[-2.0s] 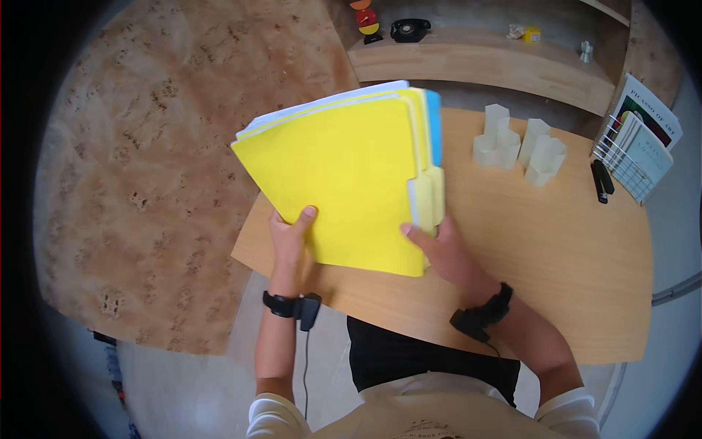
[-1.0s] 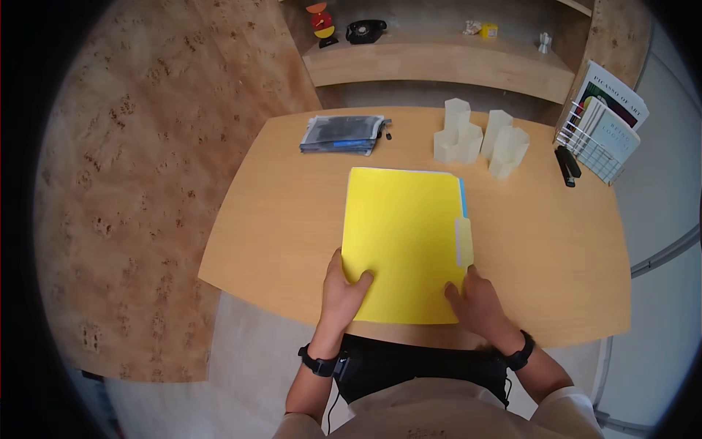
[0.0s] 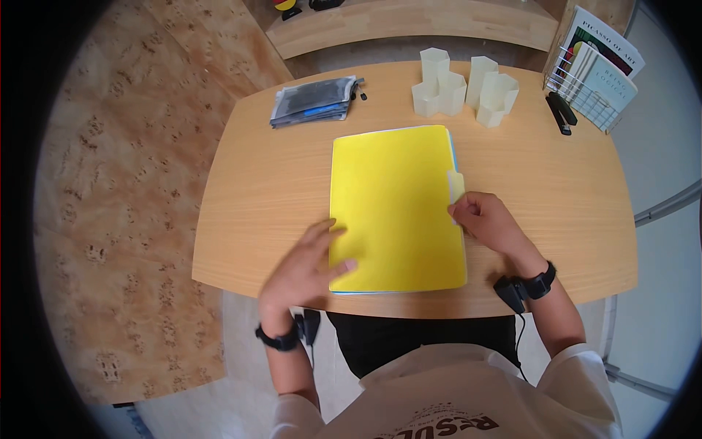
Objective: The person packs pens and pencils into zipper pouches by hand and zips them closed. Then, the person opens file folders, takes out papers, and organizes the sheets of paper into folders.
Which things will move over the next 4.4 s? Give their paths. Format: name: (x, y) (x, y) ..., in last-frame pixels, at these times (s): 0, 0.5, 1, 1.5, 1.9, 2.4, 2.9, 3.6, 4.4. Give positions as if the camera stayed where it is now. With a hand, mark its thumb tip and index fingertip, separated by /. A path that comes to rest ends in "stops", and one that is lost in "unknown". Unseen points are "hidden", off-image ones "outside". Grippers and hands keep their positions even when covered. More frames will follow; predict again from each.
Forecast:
stack of colored file folders: (395, 209) (397, 207) (396, 213) (398, 213) (399, 215) (395, 212) (394, 203) (379, 212) (386, 215)
white paper sheets: hidden hidden (463, 209) (526, 199) (524, 190) stops
left hand: (353, 269)/(341, 232) (352, 154)/(347, 136) (344, 156)/(340, 148) (344, 155)/(340, 145) (346, 157)/(347, 142) (346, 157)/(347, 141) (342, 153)/(346, 141) (304, 146)/(316, 139) (343, 154)/(340, 142)
right hand: (451, 210)/(456, 219) (456, 210)/(455, 217) (468, 200)/(467, 206) (573, 203)/(577, 203) (482, 214)/(485, 198) (455, 216)/(475, 201) (425, 207)/(426, 181) (457, 206)/(465, 197) (446, 186)/(440, 193)

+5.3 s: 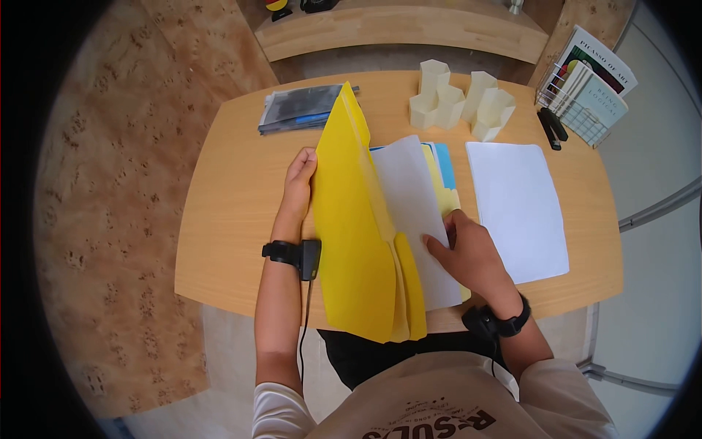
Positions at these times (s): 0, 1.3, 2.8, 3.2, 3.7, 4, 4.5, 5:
stack of colored file folders: (367, 225) (385, 230) (389, 233) (386, 229) (385, 234) (386, 233) (392, 229) (395, 226)
white paper sheets: (415, 219) (518, 212) (561, 220) stops
left hand: (314, 153)/(322, 158) (316, 155)/(324, 159) (336, 163)/(337, 155) (339, 159)/(338, 157) (348, 165)/(342, 160) (348, 164)/(342, 162) (345, 157)/(340, 158) (343, 162)/(343, 153)
right hand: (429, 241)/(447, 232) (558, 219)/(570, 220) (466, 222)/(467, 220) (431, 241)/(435, 214) (432, 252)/(444, 223) (440, 248)/(445, 227) (441, 262)/(457, 241) (448, 248)/(459, 228)

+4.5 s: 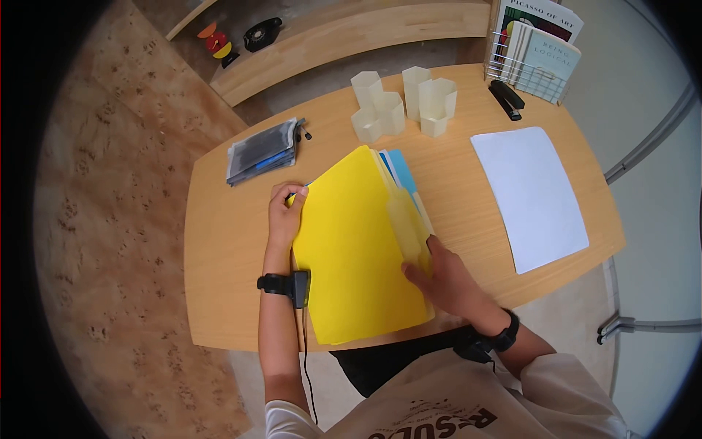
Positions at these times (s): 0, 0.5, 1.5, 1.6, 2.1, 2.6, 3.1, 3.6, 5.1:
stack of colored file folders: (360, 247) (361, 243) (361, 244) (361, 244) (363, 241) (363, 238) (362, 218) (333, 237) (358, 237)
white paper sheets: hidden hidden hidden hidden hidden hidden hidden (358, 194) (525, 186)
left hand: (305, 191)/(302, 192) (304, 195)/(302, 187) (304, 207)/(300, 184) (298, 209)/(295, 183) (300, 213)/(295, 183) (307, 207)/(302, 183) (292, 191)/(292, 167) (289, 187)/(293, 172) (284, 191)/(290, 187)
right hand: (407, 269)/(422, 244) (410, 254)/(420, 231) (410, 248)/(418, 206) (409, 249)/(415, 208) (409, 234)/(423, 203) (413, 243)/(406, 227) (412, 205)/(398, 178) (324, 254)/(327, 215) (577, 202)/(573, 194)

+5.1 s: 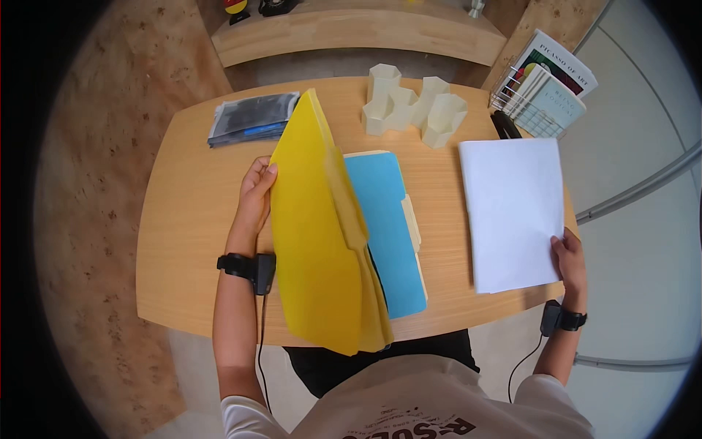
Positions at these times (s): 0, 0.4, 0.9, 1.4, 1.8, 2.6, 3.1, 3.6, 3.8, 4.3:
stack of colored file folders: (340, 230) (339, 233) (344, 236) (347, 235) (325, 228) (293, 233) (282, 240) (267, 242) (260, 240) (276, 242)
white paper sheets: hidden hidden hidden hidden (378, 192) (369, 214) (353, 222) (347, 241) (346, 241) (387, 226)
left hand: (272, 165)/(279, 162) (279, 168)/(281, 162) (289, 175)/(288, 165) (283, 170)/(283, 158) (271, 164)/(282, 158) (285, 170)/(295, 163) (256, 166)/(265, 161) (256, 156)/(263, 158) (253, 153)/(260, 156) (272, 159)/(275, 162)
right hand: (553, 238)/(549, 230) (560, 236)/(565, 227) (416, 238)/(419, 243) (391, 243)/(390, 229) (331, 256)/(331, 203) (290, 263)/(307, 198) (318, 246)/(338, 188) (396, 240)/(408, 238) (396, 240)/(409, 237) (447, 239)/(449, 227)

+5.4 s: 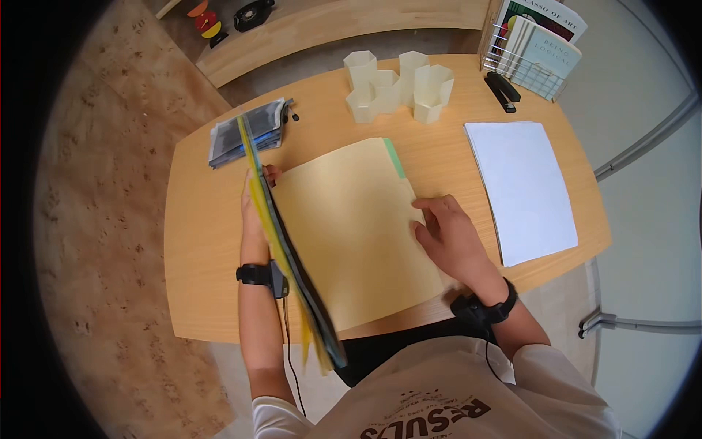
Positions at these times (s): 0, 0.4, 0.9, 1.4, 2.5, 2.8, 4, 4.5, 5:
stack of colored file folders: (335, 239) (332, 238) (323, 237) (331, 240) (292, 244) (291, 246) (332, 242) (334, 240) (325, 244)
white paper sheets: hidden hidden hidden hidden (356, 224) (356, 224) (538, 184) (521, 187) (521, 187)
right hand: (421, 225)/(420, 207) (417, 216)/(413, 199) (345, 285)/(327, 244) (416, 254)/(425, 240) (322, 306)/(311, 238) (397, 247)/(400, 227) (582, 202)/(575, 195) (477, 218)/(477, 203) (399, 240)/(403, 204)

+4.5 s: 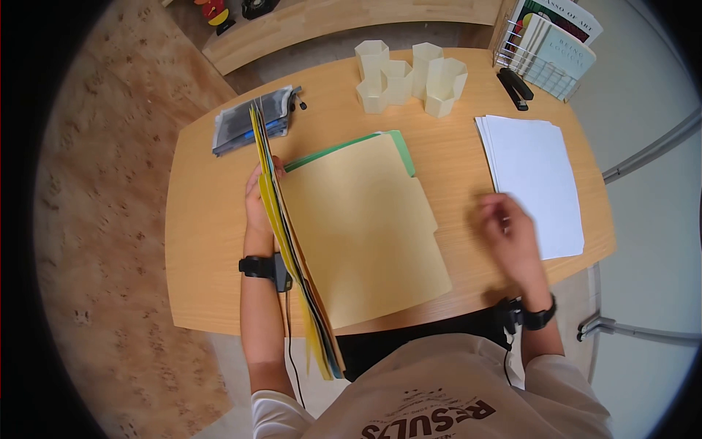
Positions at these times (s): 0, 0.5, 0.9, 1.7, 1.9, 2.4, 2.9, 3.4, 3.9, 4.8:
stack of colored file folders: (340, 233) (331, 237) (322, 229) (314, 230) (291, 233) (286, 238) (339, 231) stops
white paper sheets: hidden hidden hidden (370, 212) (370, 212) (352, 230) (535, 179) (535, 188) stops
left hand: (269, 175)/(278, 166) (269, 169)/(276, 168) (261, 171)/(272, 162) (270, 160)/(282, 161) (259, 159)/(268, 159) (264, 170)/(276, 163) (262, 166)/(273, 162) (263, 173)/(269, 153) (267, 166)/(279, 153) (267, 171)/(280, 162)
right hand: (488, 216)/(488, 201) (411, 237)/(415, 199) (339, 315)/(318, 261) (360, 297)/(343, 245) (347, 297)/(333, 247) (400, 251)/(414, 238) (577, 200)/(575, 196) (454, 230)/(453, 217) (412, 243)/(412, 214) (414, 234)/(416, 212)

